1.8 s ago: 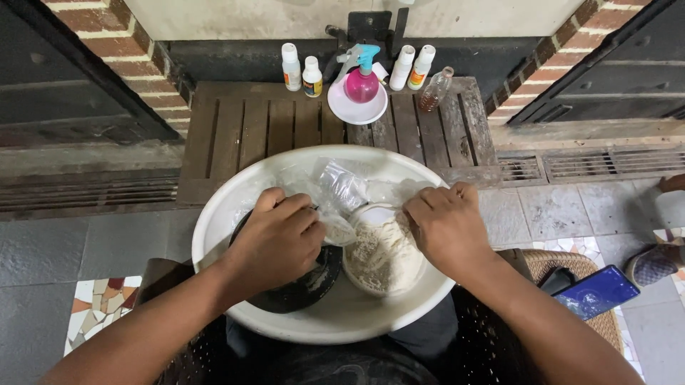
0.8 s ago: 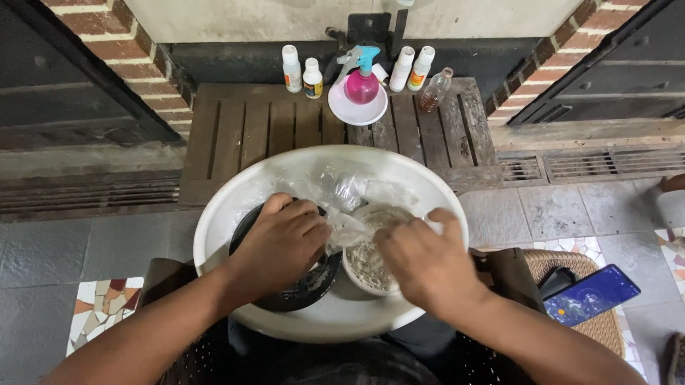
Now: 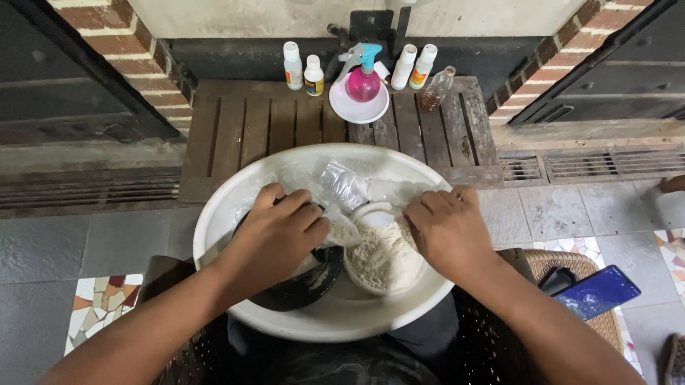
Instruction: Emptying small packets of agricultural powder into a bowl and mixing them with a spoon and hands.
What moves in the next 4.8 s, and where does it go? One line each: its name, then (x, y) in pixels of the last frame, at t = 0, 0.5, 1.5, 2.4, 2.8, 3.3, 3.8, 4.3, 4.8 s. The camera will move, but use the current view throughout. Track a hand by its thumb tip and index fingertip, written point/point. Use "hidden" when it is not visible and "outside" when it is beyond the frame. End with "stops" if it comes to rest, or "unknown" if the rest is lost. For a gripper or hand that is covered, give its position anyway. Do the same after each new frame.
white plastic spoon: (387, 217) (396, 214) (373, 232) (403, 213) (399, 218) (404, 216) (411, 218) stops
small clear plastic packet: (336, 228) (340, 233) (338, 236) (337, 243) (352, 230) (346, 248) (353, 242) stops
left hand: (316, 224)/(314, 227) (321, 228)/(314, 234) (325, 227)/(319, 233) (321, 225)/(327, 238) (304, 224)/(320, 200) (312, 245)/(315, 261) (317, 238)/(320, 245) (332, 244)/(326, 258) (329, 245)/(327, 251)
right hand: (412, 212)/(412, 215) (416, 210)/(419, 214) (389, 233)/(393, 232) (368, 259)/(347, 243) (389, 242)/(376, 245) (357, 267)/(364, 263) (387, 248)/(384, 249) (387, 246)/(388, 258) (381, 245)/(394, 259)

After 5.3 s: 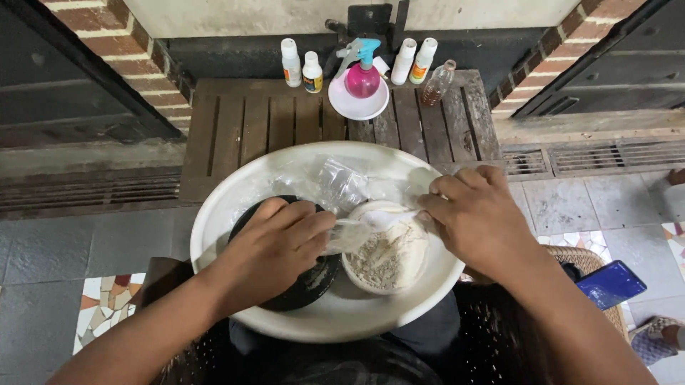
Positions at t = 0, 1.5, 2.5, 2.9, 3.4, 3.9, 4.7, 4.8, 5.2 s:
white plastic spoon: (396, 217) (392, 215) (389, 229) (372, 225) (399, 211) (389, 220) (388, 219) (390, 217) (399, 217)
left hand: (316, 240)/(315, 241) (316, 243)/(320, 248) (310, 244)/(327, 241) (321, 240)/(329, 240) (315, 236)/(319, 235) (314, 237)/(319, 239) (317, 244)/(309, 248) stops
right hand: (428, 214)/(428, 206) (414, 213)/(416, 216) (421, 232)/(413, 229) (377, 243)/(377, 244) (434, 215)/(434, 212) (412, 217)/(422, 227) (413, 214)/(420, 223) (415, 214)/(423, 222) (426, 217)/(431, 217)

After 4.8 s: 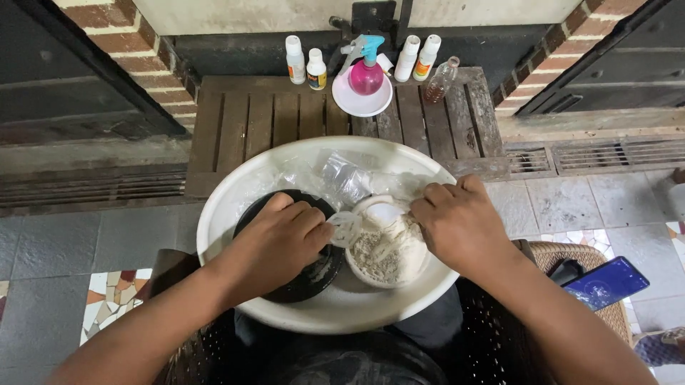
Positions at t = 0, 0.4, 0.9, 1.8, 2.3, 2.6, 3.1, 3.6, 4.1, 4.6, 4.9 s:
white plastic spoon: (394, 211) (403, 210) (400, 212) (402, 215) (365, 223) (379, 221) (389, 208) (382, 221) (386, 218) (388, 215) (391, 214)
small clear plastic packet: (340, 228) (341, 228) (340, 227) (339, 228) (341, 225) (338, 222) (334, 214) stops
right hand: (419, 208)/(427, 216) (429, 210)/(434, 210) (431, 210)/(433, 208) (434, 211)/(434, 211) (378, 234)/(378, 234) (401, 230)/(405, 230) (416, 208)/(420, 212) (410, 215)/(414, 222) (415, 212)/(421, 219) (418, 211)/(418, 211) (423, 213)/(423, 211)

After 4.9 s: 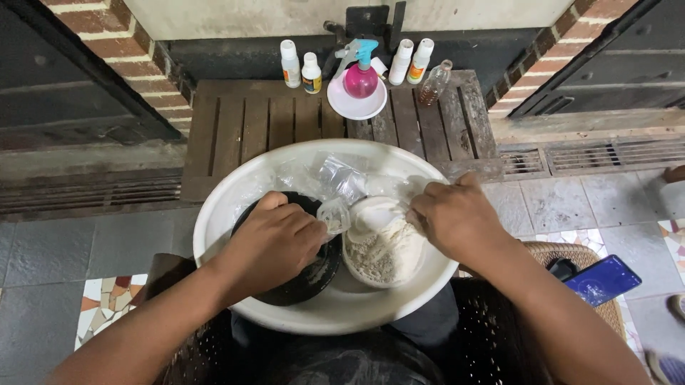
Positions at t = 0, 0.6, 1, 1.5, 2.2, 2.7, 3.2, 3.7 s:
white plastic spoon: (387, 216) (393, 208) (391, 210) (401, 208) (369, 220) (390, 204) (388, 209) (386, 209)
left hand: (323, 238)/(315, 239) (321, 238)/(313, 240) (322, 241)/(320, 239) (320, 242)/(323, 238) (322, 237)/(333, 235) (313, 228)/(315, 230) (314, 230)/(315, 233) (316, 228)/(311, 235)
right hand: (418, 215)/(419, 212) (416, 205)/(420, 203) (416, 207)/(417, 208) (429, 206)/(431, 203) (380, 230)/(381, 230) (414, 204)/(416, 200) stops

